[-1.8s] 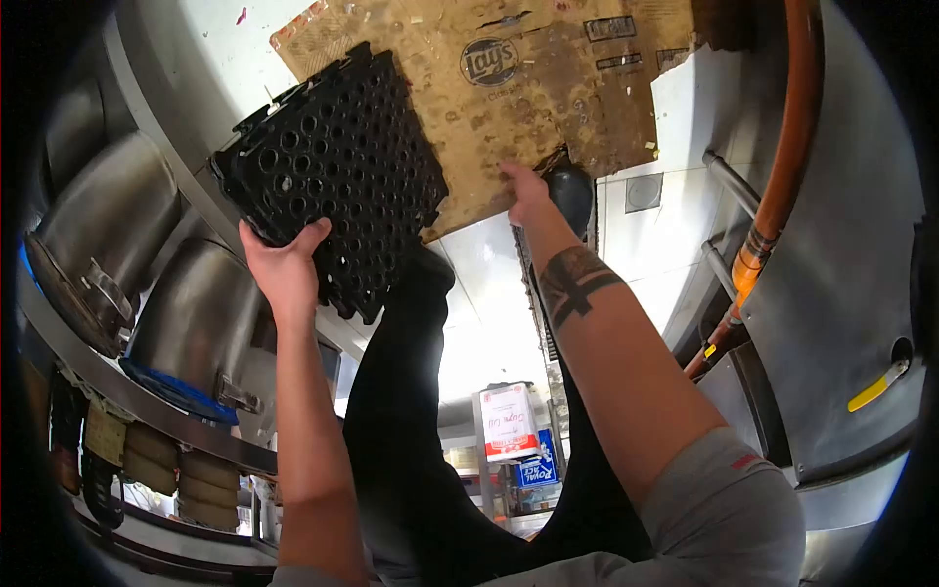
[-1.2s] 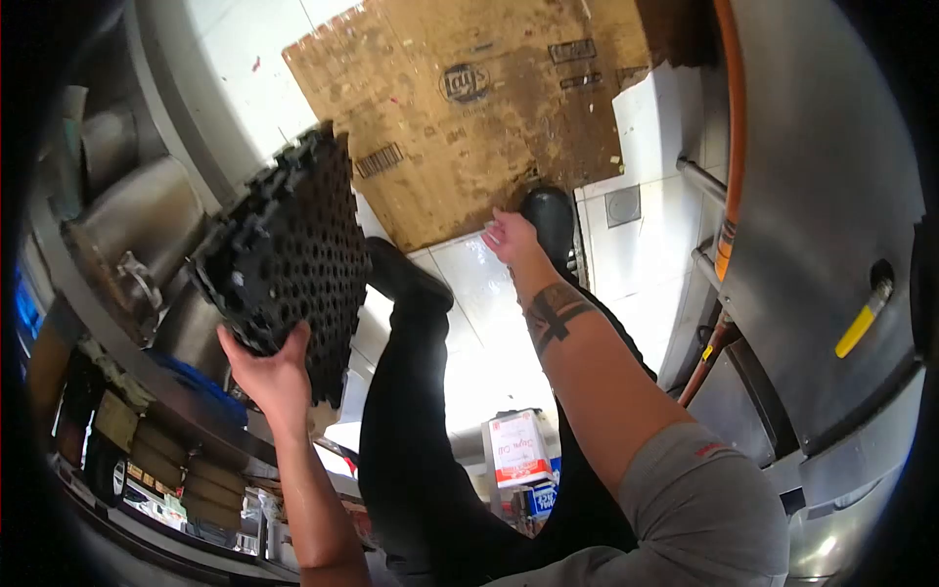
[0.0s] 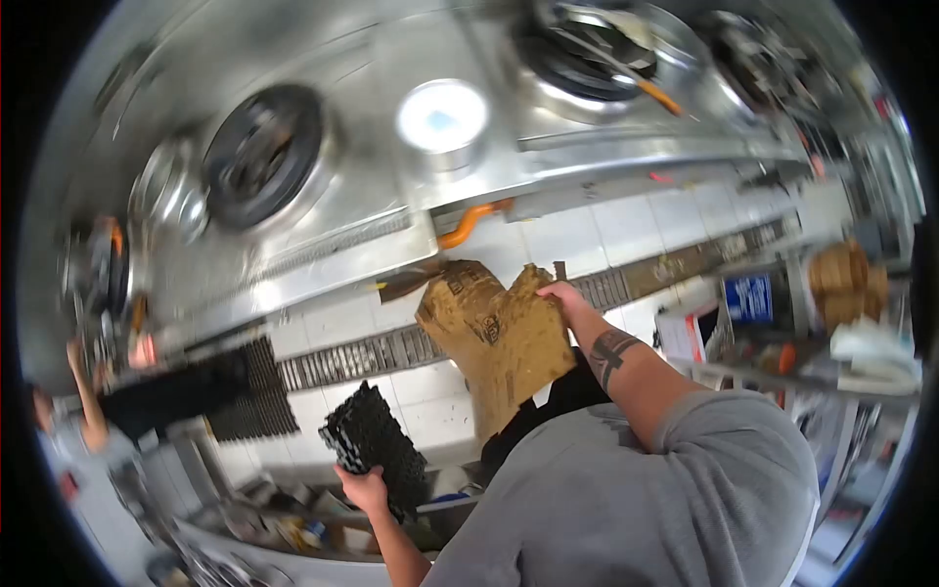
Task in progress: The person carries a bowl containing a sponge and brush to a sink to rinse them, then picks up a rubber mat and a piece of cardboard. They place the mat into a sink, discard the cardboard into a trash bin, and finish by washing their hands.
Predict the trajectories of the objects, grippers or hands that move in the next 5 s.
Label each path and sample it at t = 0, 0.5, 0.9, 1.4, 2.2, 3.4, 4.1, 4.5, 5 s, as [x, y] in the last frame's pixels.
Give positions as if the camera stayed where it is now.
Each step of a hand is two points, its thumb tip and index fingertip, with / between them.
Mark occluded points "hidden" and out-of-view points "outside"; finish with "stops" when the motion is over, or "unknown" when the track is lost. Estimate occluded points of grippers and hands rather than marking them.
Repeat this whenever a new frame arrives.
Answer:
stack of black rubber mats: [376, 443] [453, 405] [645, 280] [767, 194] [817, 168] [843, 160] [859, 185] [862, 191] [866, 189]
stained brown cardboard sheet: [499, 338] [668, 265] [760, 238] [791, 225] [802, 202] [854, 215] [873, 240] [875, 235] [883, 225]
left hand: [378, 467]/[340, 458] [447, 432]/[406, 402] [641, 300]/[632, 267] [760, 198]/[757, 180] [817, 164]/[816, 151] [843, 155]/[842, 149] [861, 179]/[862, 175] [863, 185]/[865, 182] [866, 185]/[866, 181]
right hand: [542, 289]/[537, 288] [706, 249]/[701, 253] [778, 231]/[774, 239] [820, 212]/[817, 216] [826, 211]/[824, 209] [876, 221]/[873, 227] [879, 240]/[877, 245] [881, 234]/[879, 241] [892, 231]/[891, 235]

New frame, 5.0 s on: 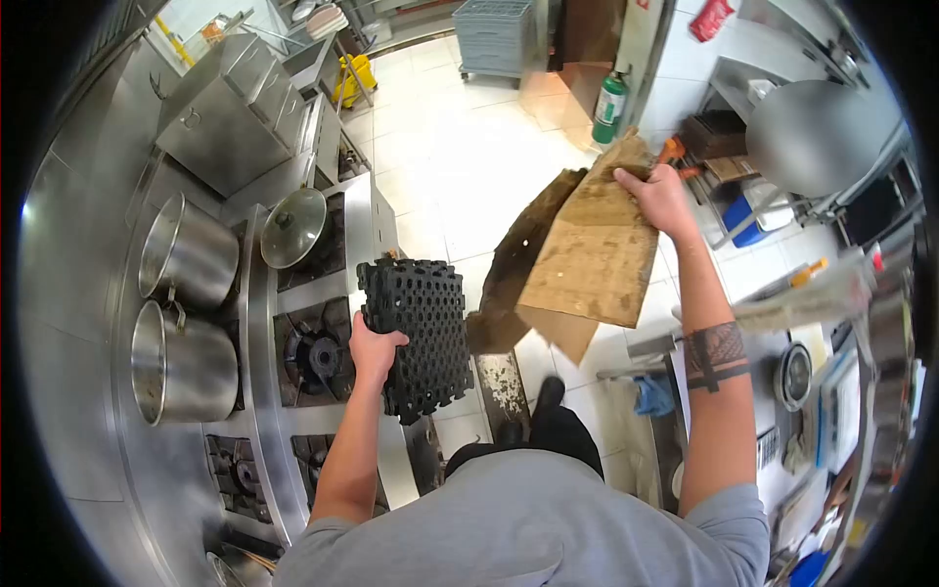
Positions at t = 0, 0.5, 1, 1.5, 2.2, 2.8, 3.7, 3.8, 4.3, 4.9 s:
stack of black rubber mats: [418, 335] [397, 213] [394, 138] [370, 85] [359, 52] [356, 29] outside outside outside outside
stained brown cardboard sheet: [580, 257] [559, 148] [604, 139] [544, 89] [489, 46] [449, 30] [437, 18] [434, 10] [434, 12] outside
left hand: [401, 336]/[379, 313] [381, 190]/[358, 183] [381, 115]/[368, 113] [362, 67]/[350, 67] [353, 38]/[346, 40] [352, 17]/[346, 19] outside outside outside outside
right hand: [619, 173]/[627, 179] [574, 116]/[584, 120] [614, 136]/[626, 143] [549, 74]/[558, 76] [498, 38]/[504, 38] [461, 20]/[467, 21] [438, 13]/[441, 16] [433, 5]/[436, 7] [430, 8]/[433, 8] outside

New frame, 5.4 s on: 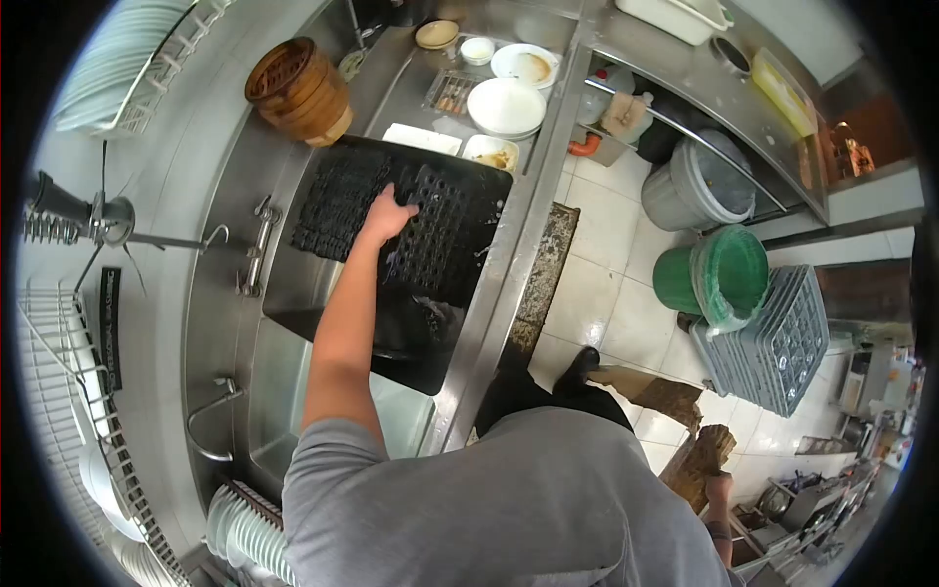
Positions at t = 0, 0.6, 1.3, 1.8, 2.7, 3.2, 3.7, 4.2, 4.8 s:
stained brown cardboard sheet: [682, 433] [727, 402] [817, 336] [746, 302] [731, 265] [773, 228] [796, 241] [810, 214] [771, 204]
left hand: [415, 205]/[391, 182] [384, 309]/[365, 288] [737, 305]/[732, 269] [745, 282]/[738, 285] [717, 290]/[746, 240] [762, 224]/[768, 213] [790, 202]/[787, 189] [802, 160]/[796, 138] [759, 205]/[755, 172]
right hand: [711, 470]/[713, 470] [751, 400]/[752, 395] [839, 412]/[844, 392] [738, 334]/[749, 316] [744, 280]/[745, 257] [770, 299]/[805, 289] [799, 292]/[819, 305] [817, 267]/[811, 255] [781, 230]/[814, 224]

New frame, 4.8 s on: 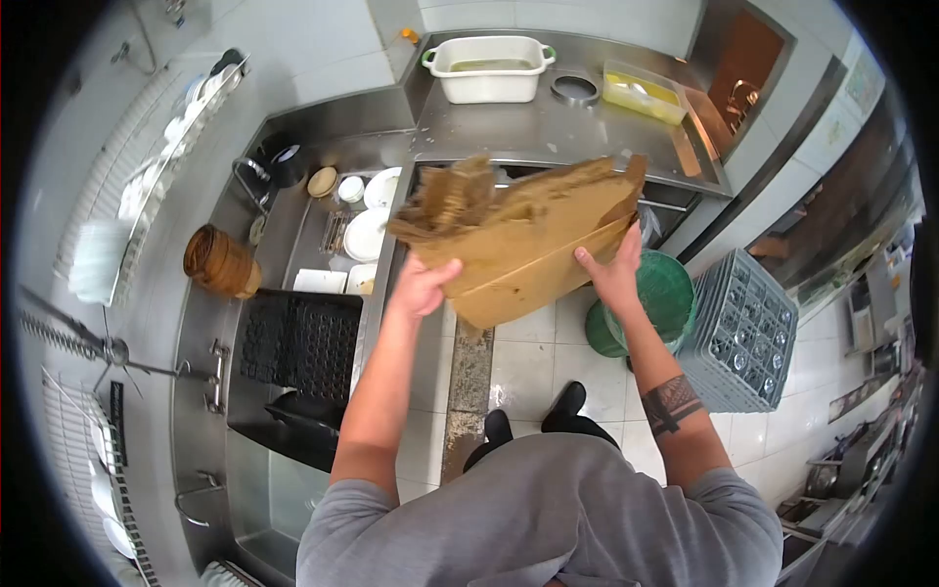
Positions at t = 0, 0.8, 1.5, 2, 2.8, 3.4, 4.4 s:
stained brown cardboard sheet: [521, 238] [534, 269] [587, 223] [603, 218] [554, 275] [607, 294] [563, 296]
left hand: [458, 258]/[458, 227] [508, 365]/[523, 341] [460, 250]/[487, 250] [470, 240]/[465, 223] [431, 248]/[427, 207] [529, 257]/[540, 220] [504, 235]/[477, 196]
right hand: [579, 250]/[629, 218] [618, 301]/[610, 290] [706, 298]/[694, 276] [731, 291]/[719, 269] [732, 265]/[702, 246] [732, 253]/[700, 244] [626, 280]/[629, 267]

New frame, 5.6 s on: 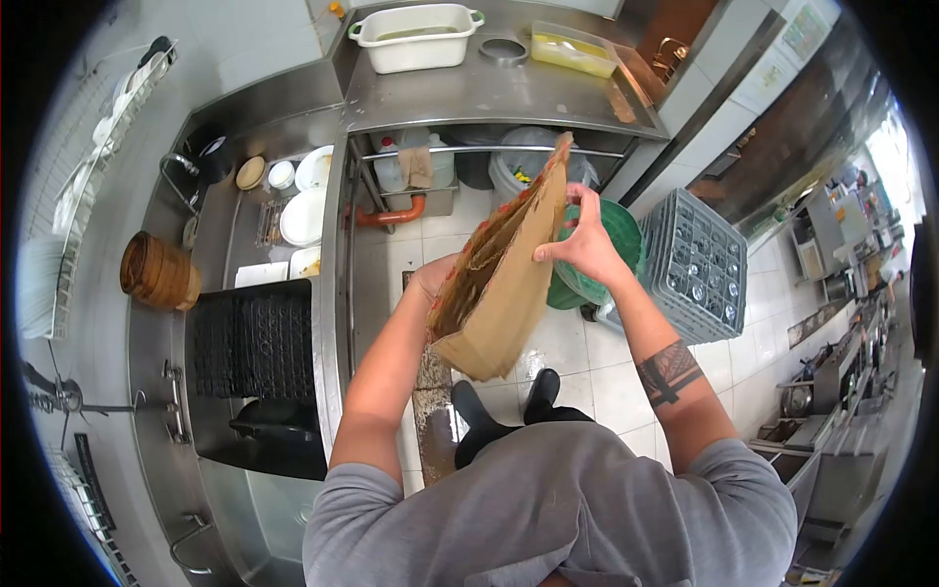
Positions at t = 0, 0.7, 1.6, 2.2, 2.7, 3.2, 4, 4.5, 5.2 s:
stained brown cardboard sheet: [502, 271] [584, 178] [631, 253] [591, 269] [587, 272] [601, 245] [609, 238] [606, 235] [603, 250]
left hand: [485, 267]/[511, 251] [537, 222]/[532, 183] [618, 250]/[615, 240] [583, 249]/[571, 245] [549, 272]/[545, 283] [562, 231]/[568, 236] [500, 305]/[492, 310] [526, 289]/[522, 295] [517, 292]/[509, 297]
right hand: [537, 247]/[554, 194] [645, 178]/[658, 162] [661, 280]/[663, 280] [617, 279]/[631, 275] [616, 265]/[622, 275] [631, 253]/[623, 259] [607, 259]/[611, 262] [611, 242]/[614, 225] [640, 306]/[638, 312]

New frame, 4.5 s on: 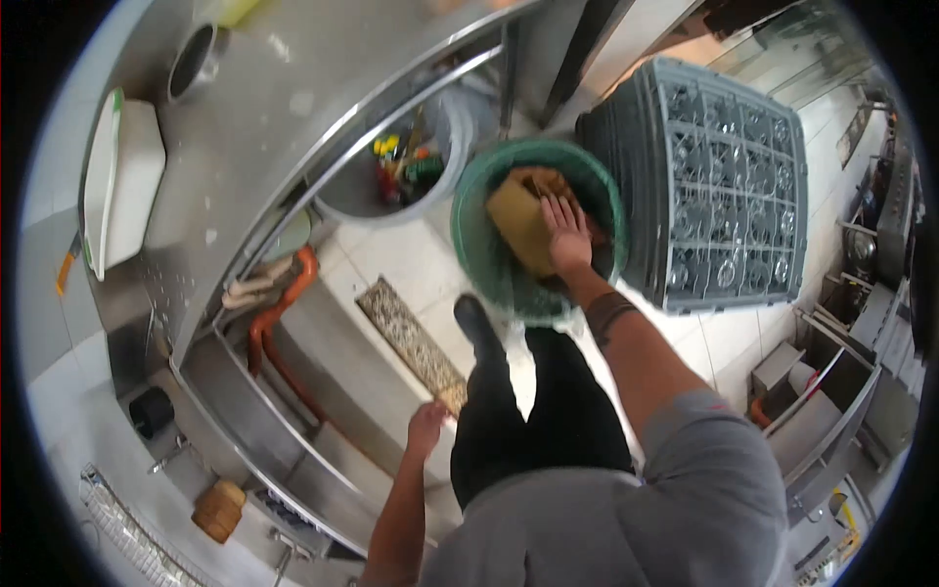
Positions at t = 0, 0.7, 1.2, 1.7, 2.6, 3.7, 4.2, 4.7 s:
left hand: [442, 405]/[443, 406] [430, 425]/[428, 422] [472, 469]/[460, 466] [530, 472]/[508, 473] [641, 443]/[622, 456] [823, 314]/[816, 309] [873, 231]/[870, 231] [873, 410]/[872, 408]
right hand: [553, 227]/[546, 195] [616, 371]/[618, 365] [644, 513]/[639, 517] [702, 494]/[695, 489] [758, 464]/[750, 467] [867, 356]/[863, 356] [861, 425]/[859, 424] [817, 486]/[814, 497]

